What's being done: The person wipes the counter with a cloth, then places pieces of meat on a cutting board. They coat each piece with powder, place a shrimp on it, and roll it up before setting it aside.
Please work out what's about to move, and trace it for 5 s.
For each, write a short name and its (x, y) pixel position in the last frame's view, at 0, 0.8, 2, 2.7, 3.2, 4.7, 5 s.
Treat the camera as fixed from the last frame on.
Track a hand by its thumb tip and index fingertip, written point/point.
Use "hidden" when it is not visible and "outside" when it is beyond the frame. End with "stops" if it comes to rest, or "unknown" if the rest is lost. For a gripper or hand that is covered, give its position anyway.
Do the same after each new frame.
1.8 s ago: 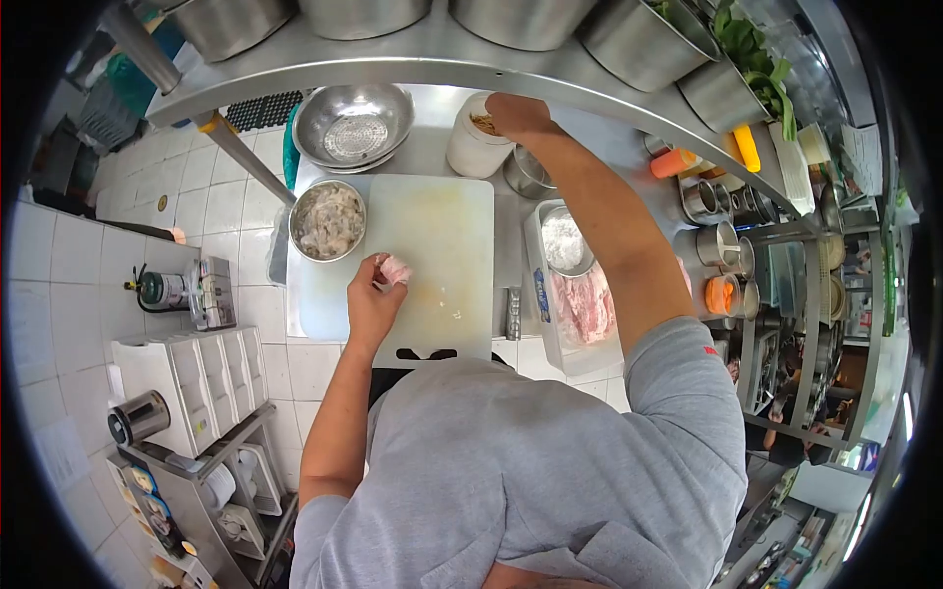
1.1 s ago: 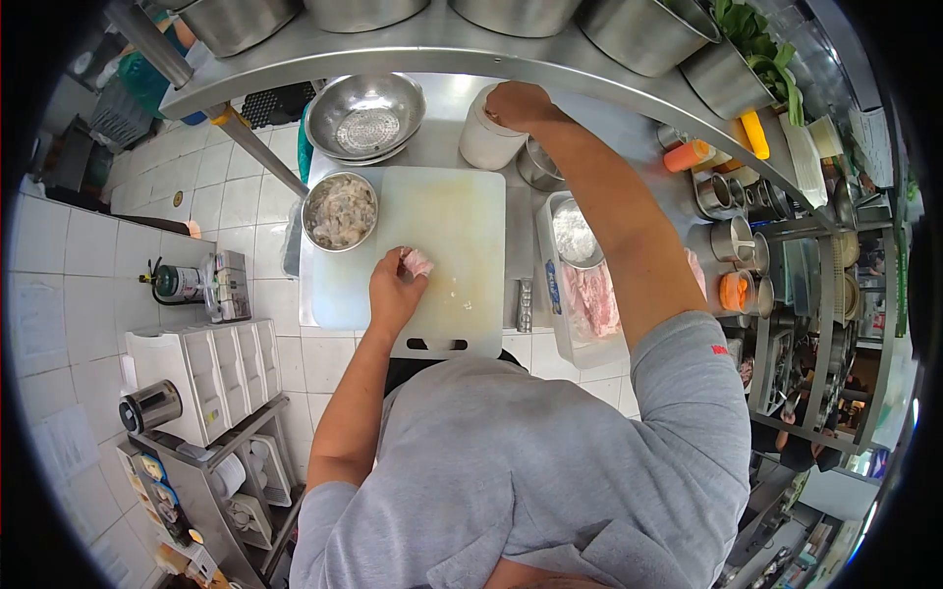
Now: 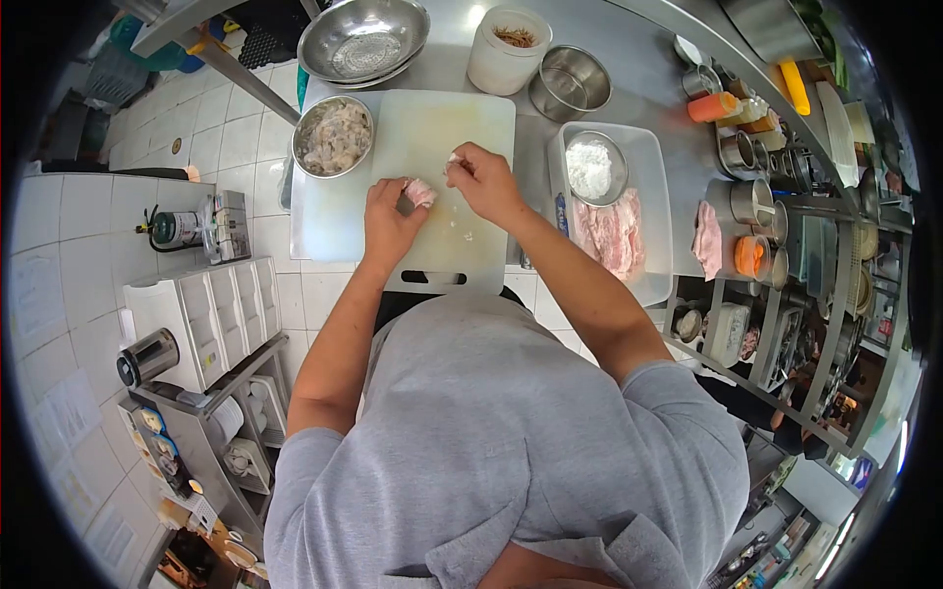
rolled pink meat piece: (420, 193) (421, 192) (554, 81) (563, 85) stops
wooden toothpick: (448, 166) (430, 173) hidden hidden hidden hidden hidden
left hand: (421, 208)/(411, 182) (420, 206)/(408, 181) (595, 102)/(579, 79) (603, 210)/(609, 197) (620, 251)/(623, 229) (629, 223)/(630, 229) (619, 217)/(622, 223)
right hand: (448, 169)/(450, 166) (434, 172)/(438, 169) (669, 274)/(669, 276) (620, 256)/(627, 258) (629, 239)/(626, 229) (619, 255)/(624, 250) (637, 258)/(645, 248)

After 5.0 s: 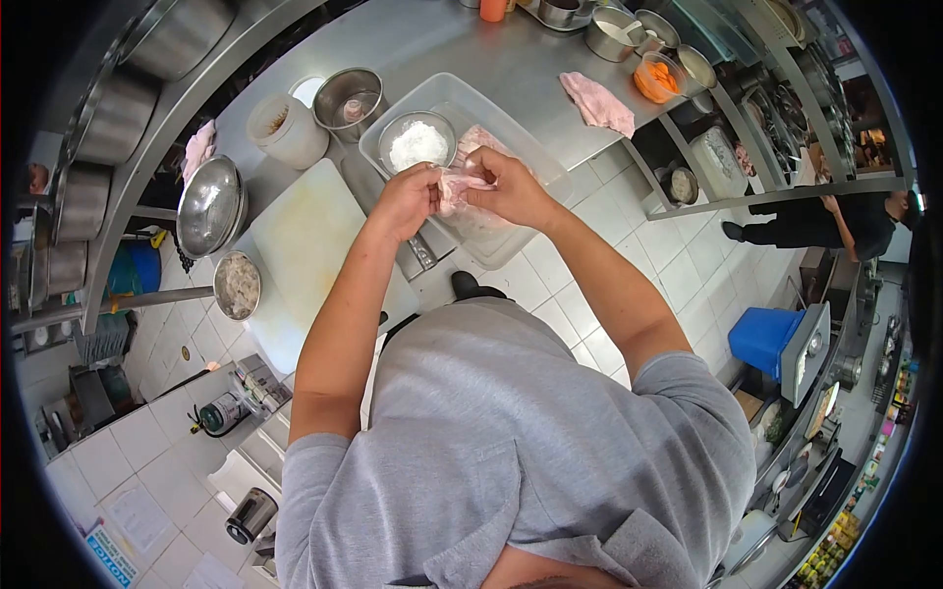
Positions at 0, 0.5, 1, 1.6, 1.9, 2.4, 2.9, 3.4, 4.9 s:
thin pork belly slice: (458, 190) (460, 185) (403, 179) (293, 245) (298, 290) (303, 248) (309, 254) (296, 243) (299, 244)
left hand: (437, 171)/(446, 173) (429, 158)/(436, 158) (398, 148)/(408, 148) (288, 247)/(290, 235) (291, 274)/(288, 267) (285, 204)/(290, 196) (304, 236)/(290, 209) (333, 279)/(330, 250) (403, 205)/(406, 205)
right hand: (461, 193)/(465, 177) (481, 198)/(487, 187) (451, 188)/(437, 163) (315, 234)/(317, 222) (332, 288)/(329, 277) (327, 265)/(329, 245) (330, 263)/(335, 245) (342, 271)/(349, 247) (456, 209)/(460, 205)

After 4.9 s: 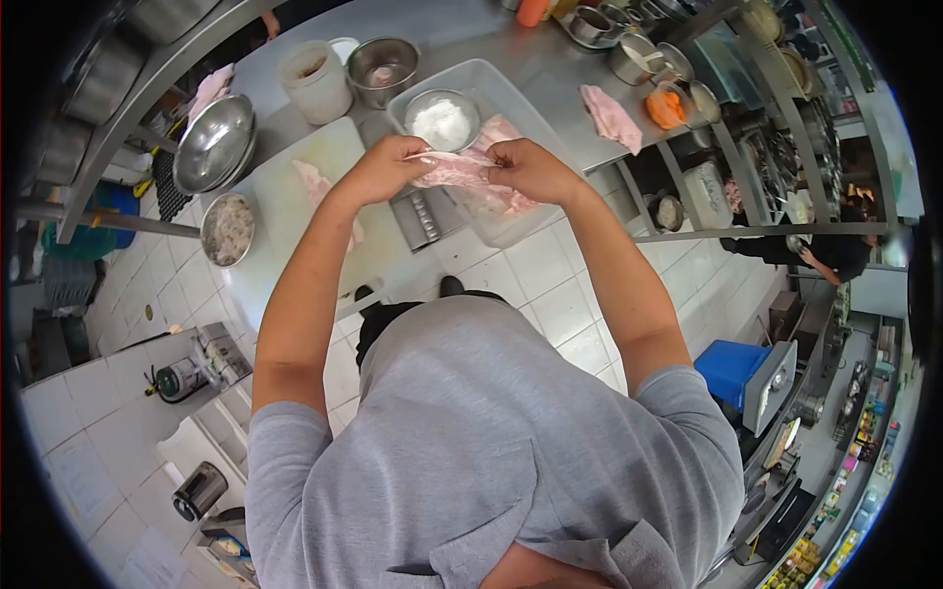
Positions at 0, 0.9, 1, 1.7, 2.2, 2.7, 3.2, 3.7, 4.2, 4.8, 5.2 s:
thin pork belly slice: (458, 171) (335, 238) (327, 238) (342, 239) (344, 222) (344, 218) (344, 218) (345, 215) (332, 194) (338, 202) (345, 208)
left hand: (431, 166)/(433, 168) (304, 212)/(313, 194) (305, 225)/(318, 215) (312, 227)/(302, 220) (322, 196)/(312, 187) (319, 189)/(315, 179) (312, 192)/(314, 178) (301, 195)/(295, 164) (316, 236)/(321, 214) (312, 213)/(319, 201) (317, 195)/(322, 186)
right hand: (485, 179)/(487, 176) (315, 223)/(323, 237) (300, 230)/(312, 239) (353, 251)/(360, 254) (359, 242)/(372, 238) (358, 241)/(373, 238) (354, 239)/(373, 238) (367, 262)/(384, 258) (331, 245)/(339, 237) (329, 247)/(330, 238) (345, 235)/(344, 226)

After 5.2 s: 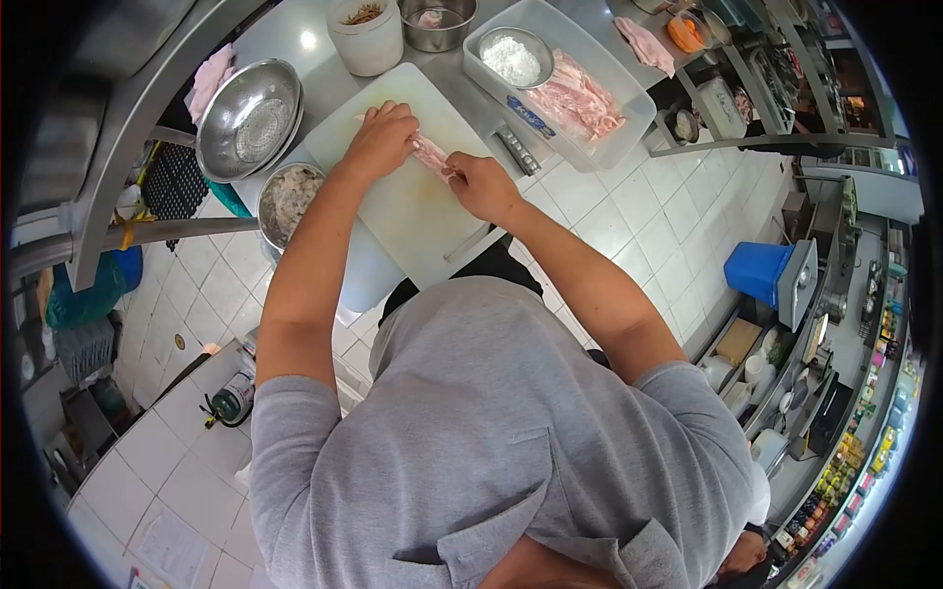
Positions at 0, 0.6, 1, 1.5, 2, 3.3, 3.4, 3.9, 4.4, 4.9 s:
thin pork belly slice: (430, 155) (432, 156) (433, 157) (423, 151) (414, 145) stops
raw peeled shrimp: hidden hidden hidden hidden (312, 224) (460, 185) (459, 186) (460, 189) (459, 196) (465, 181)
left hand: (406, 143)/(411, 133) (423, 168)/(411, 134) (427, 183)/(424, 145) (407, 158)/(390, 122) (322, 240)/(304, 226) (466, 195)/(453, 177) (467, 193)/(455, 177) (462, 195)/(461, 179) (468, 196)/(458, 181) (469, 185)/(460, 176)
right hand: (455, 179)/(449, 170) (465, 177)/(467, 164) (467, 212)/(462, 186) (463, 220)/(453, 187) (334, 215)/(325, 201) (470, 179)/(462, 176) (472, 183)/(463, 176) (478, 201)/(473, 190) (467, 185)/(467, 177) (527, 70)/(526, 61)

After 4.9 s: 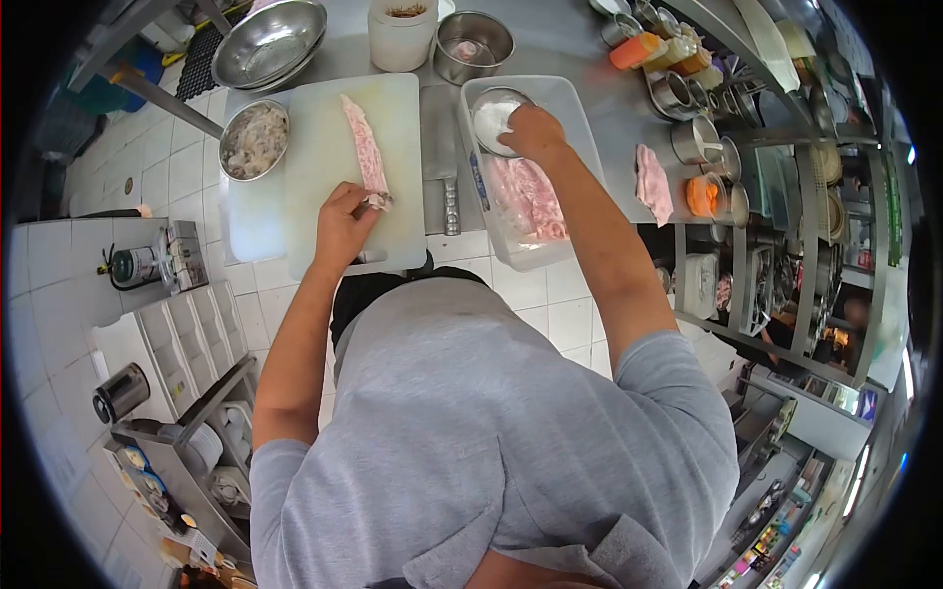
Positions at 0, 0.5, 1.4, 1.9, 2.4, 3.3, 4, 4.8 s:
left hand: (376, 208)/(375, 195) (373, 204)/(372, 194) (368, 199)/(368, 184) (369, 206)/(364, 186) (364, 195)/(359, 189) (366, 188)/(368, 171) (361, 183)/(360, 163) (362, 171)/(360, 151)
right hand: (508, 140)/(516, 131) (423, 158)/(431, 160) (383, 208)/(375, 196) (379, 200)/(372, 184) (381, 198)/(376, 182) (497, 129)/(506, 126) (376, 177)/(369, 161) (371, 167)/(370, 153)

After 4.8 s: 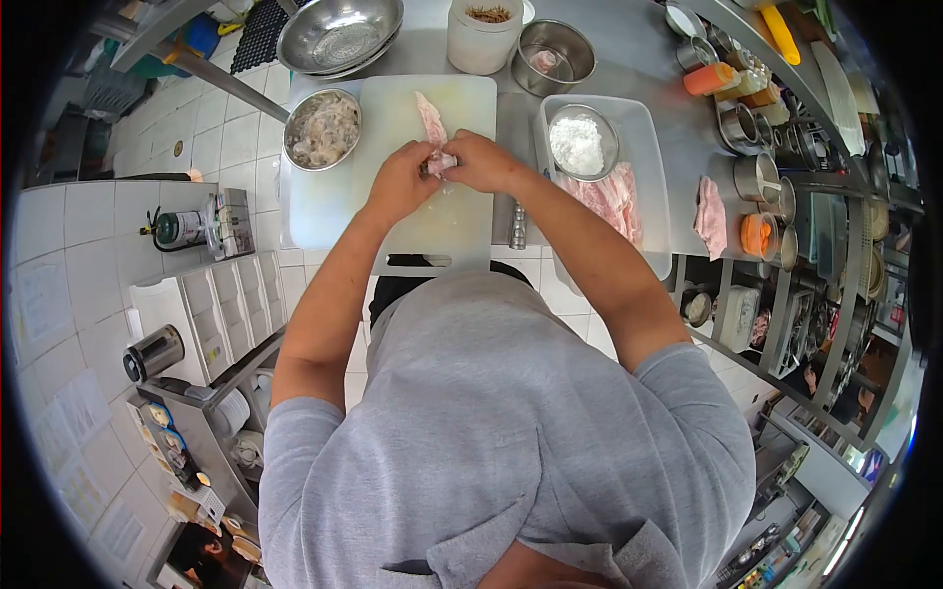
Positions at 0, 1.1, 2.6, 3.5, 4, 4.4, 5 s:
thin pork belly slice: (435, 135) (430, 129) (435, 136) (404, 150) (394, 169) (393, 170) (405, 171)
left hand: (436, 177)/(435, 157) (433, 142)/(431, 125) (431, 139)/(426, 128) (416, 167)/(401, 133) (397, 184)/(387, 154) (400, 185)/(390, 155) (406, 186)/(397, 157)
right hand: (444, 173)/(443, 157) (439, 141)/(434, 125) (445, 152)/(439, 137) (479, 39)/(482, 35) outside (464, 0)/outside (434, 149)/(433, 153)

